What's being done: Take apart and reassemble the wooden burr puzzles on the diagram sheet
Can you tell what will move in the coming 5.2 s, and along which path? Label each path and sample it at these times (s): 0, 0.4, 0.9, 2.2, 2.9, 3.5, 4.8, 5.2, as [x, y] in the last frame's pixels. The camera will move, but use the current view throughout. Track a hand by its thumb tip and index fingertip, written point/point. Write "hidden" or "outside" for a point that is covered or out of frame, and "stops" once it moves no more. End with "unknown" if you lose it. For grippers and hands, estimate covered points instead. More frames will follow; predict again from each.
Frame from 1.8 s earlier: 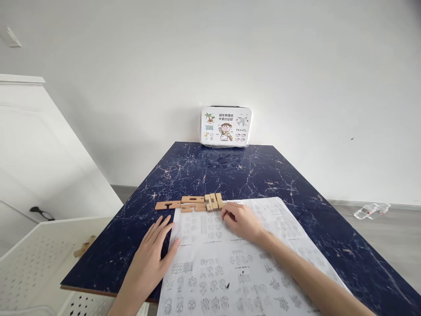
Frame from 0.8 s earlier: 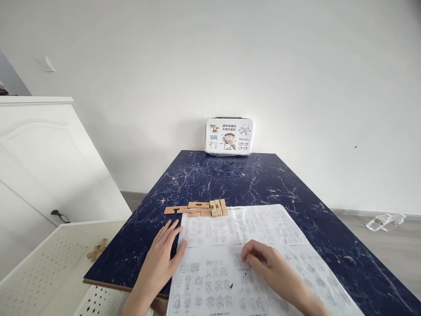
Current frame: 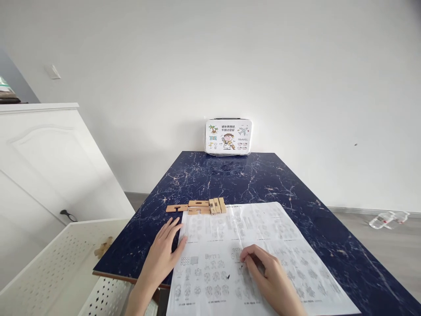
flat wooden slat with T-shaped notch: [177, 208] [177, 208] [177, 208] hidden hidden hidden hidden [218, 267]
flat wooden slat with oval slot: [199, 203] [199, 203] [199, 203] [199, 203] [202, 215] [205, 222] [234, 244] [239, 246]
flat wooden slat with side-notched slot: [199, 211] [199, 211] [199, 211] [199, 211] [203, 223] [210, 233] [238, 267] [246, 273]
pale notched wooden block: [212, 206] [212, 206] [212, 206] [212, 206] [212, 206] [215, 212] [226, 219] [226, 219]
left hand: [185, 238]/[185, 226] [185, 238]/[185, 226] [185, 239]/[185, 226] [195, 223]/[196, 205] [200, 238]/[200, 213] [203, 252]/[208, 231] [232, 286]/[241, 253] [211, 268]/[215, 244]
right hand: [247, 255]/[242, 265] [247, 255]/[243, 264] [247, 255]/[242, 265] [248, 255]/[243, 265] [248, 256]/[243, 264] [249, 257]/[244, 265] [244, 266]/[236, 252] [251, 275]/[246, 258]

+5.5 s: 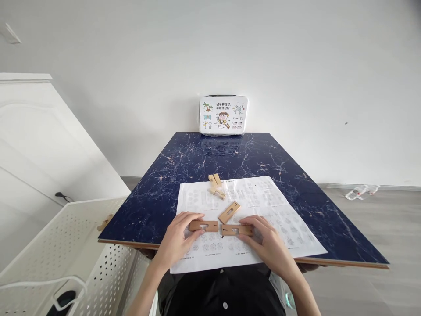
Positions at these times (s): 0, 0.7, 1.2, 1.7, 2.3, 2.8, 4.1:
flat wooden slat with T-shaped notch: [204, 226] [200, 209] stops
flat wooden slat with oval slot: [229, 212] [229, 212] [232, 209] [223, 202] [210, 207] [212, 208] [217, 207]
flat wooden slat with side-notched slot: [236, 230] [238, 227] [245, 212] [245, 211] [225, 211] [224, 213] [227, 214]
left hand: [204, 229]/[205, 218] [201, 214]/[201, 206] [236, 215]/[232, 209] [222, 206]/[223, 211] [214, 213]/[214, 203] [217, 217]/[213, 201] [220, 222]/[219, 200]
right hand: [242, 232]/[239, 225] [242, 229]/[240, 229] [259, 217]/[252, 224] [258, 214]/[249, 221] [234, 215]/[228, 218] stops

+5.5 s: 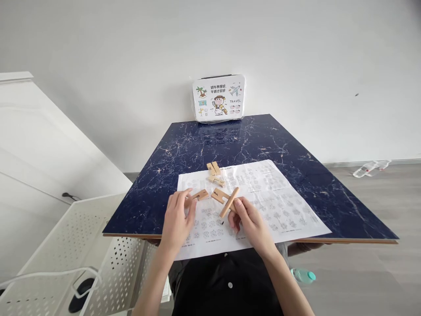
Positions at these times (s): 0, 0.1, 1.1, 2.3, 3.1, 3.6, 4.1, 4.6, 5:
flat wooden slat with T-shaped notch: [197, 197] [196, 197] [231, 197] [245, 198] [240, 203] [242, 209] [238, 206] stops
flat wooden slat with oval slot: [229, 203] [229, 203] [243, 189] [247, 204] [241, 200] [241, 206] [238, 210] stops
flat wooden slat with side-notched slot: [223, 198] [223, 198] [230, 188] [239, 189] [235, 194] [235, 201] [236, 196] stops
left hand: [196, 201]/[194, 192] [193, 200]/[190, 193] [221, 201]/[225, 199] [239, 201]/[238, 198] [233, 203]/[229, 203] [236, 216]/[234, 193] [233, 207]/[234, 197] [237, 211]/[234, 192] [233, 208]/[234, 195]
right hand: [237, 199]/[233, 214] [237, 199]/[234, 215] [247, 194]/[239, 212] [251, 192]/[250, 216] [245, 199]/[254, 221] [245, 202]/[248, 223] [258, 192]/[241, 198] [244, 195]/[226, 196] [243, 199]/[228, 199]

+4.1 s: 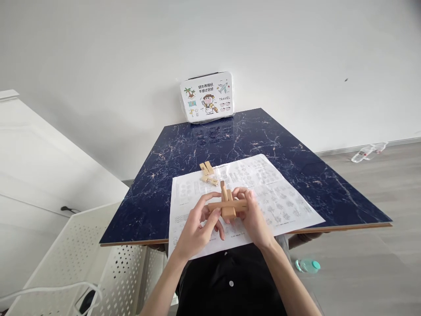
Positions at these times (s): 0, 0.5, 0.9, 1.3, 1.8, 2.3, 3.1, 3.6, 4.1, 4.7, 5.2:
flat wooden slat with T-shaped notch: [228, 206] [226, 205] [225, 205] [217, 209] [213, 211] [213, 208] [261, 153] [251, 154] [250, 154] [247, 152] [247, 152]
flat wooden slat with oval slot: [228, 210] [230, 208] [228, 210] [217, 212] [214, 213] [214, 209] [262, 153] [253, 153] [251, 153] [248, 153] [248, 153]
flat wooden slat with side-notched slot: [225, 196] [223, 195] [224, 196] [213, 205] [212, 212] [212, 209] [259, 154] [251, 152] [248, 151] stops
left hand: [222, 208]/[225, 197] [226, 211]/[224, 192] [222, 208]/[224, 195] [220, 223]/[208, 186] [214, 221]/[210, 198] [213, 219]/[204, 189] [201, 198]/[198, 179] [218, 185]/[211, 160] [217, 178]/[213, 160] [213, 175]/[209, 160] [212, 176]/[208, 162]
right hand: [246, 190]/[232, 198] [233, 195]/[217, 197] [232, 198]/[218, 200] [223, 202]/[218, 213] [221, 205]/[219, 218] [216, 209]/[214, 203] [262, 151]/[262, 151] [251, 153]/[251, 151] [251, 153]/[250, 151] [252, 152]/[254, 150] [222, 162]/[220, 162]

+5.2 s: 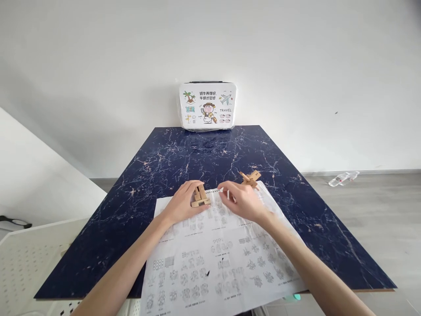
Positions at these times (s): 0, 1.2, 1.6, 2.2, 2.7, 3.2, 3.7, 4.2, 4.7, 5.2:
pale notched wooden block: [201, 202] [210, 197] [218, 180] [215, 180] [210, 183] [216, 177] [215, 178] [215, 179] [211, 181] [205, 190]
pale notched wooden block: [197, 195] [191, 196] [191, 200] [194, 185] [197, 184] [197, 186] [190, 225] stops
pale notched wooden block: [202, 191] [200, 192] [200, 192] [200, 192] [201, 192] [201, 192] [201, 193] [199, 189] [193, 181] [203, 186]
left hand: [209, 206]/[206, 186] [201, 207]/[196, 184] [199, 204]/[194, 201] [195, 186]/[197, 190] [203, 187]/[209, 190] [203, 189]/[208, 185] [194, 192]/[206, 187] [200, 191]/[202, 188] [196, 181]/[202, 181] [209, 197]/[207, 178]
right hand: [224, 192]/[220, 191] [214, 199]/[216, 197] [220, 179]/[223, 189] [218, 180]/[218, 188] [214, 185]/[212, 191] [222, 176]/[221, 184] [222, 176]/[222, 185] [221, 176]/[221, 186] [218, 179]/[215, 186] [212, 183]/[213, 194]

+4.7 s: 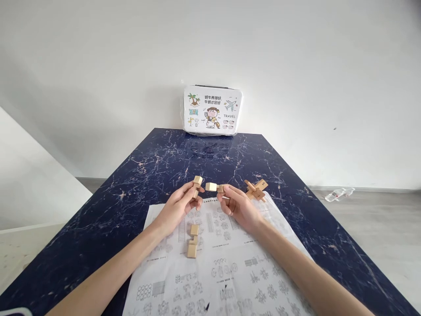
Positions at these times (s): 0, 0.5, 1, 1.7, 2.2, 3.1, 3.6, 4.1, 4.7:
pale notched wooden block: [216, 188] [209, 199] [207, 204] [207, 206] [209, 203] [207, 204] [204, 197] [194, 187] [198, 189]
pale notched wooden block: [193, 241] [193, 241] [193, 241] [193, 241] [193, 241] [193, 241] [193, 241] [193, 241] [209, 201]
pale notched wooden block: [196, 186] [208, 193] [208, 202] [208, 207] [212, 209] [209, 210] [204, 202] [193, 191] [198, 194]
left hand: [199, 187]/[205, 188] [213, 207]/[210, 184] [217, 219]/[211, 192] [218, 221]/[208, 198] [213, 209]/[211, 200] [218, 218]/[213, 200] [216, 212]/[208, 191] [207, 196]/[196, 181] [211, 203]/[201, 180]
right hand: [224, 186]/[220, 194] [218, 191]/[217, 203] [216, 193]/[221, 210] [216, 195]/[220, 212] [218, 192]/[223, 211] [214, 198]/[220, 223] [214, 198]/[221, 224] [192, 267]/[189, 228] [214, 200]/[208, 194]

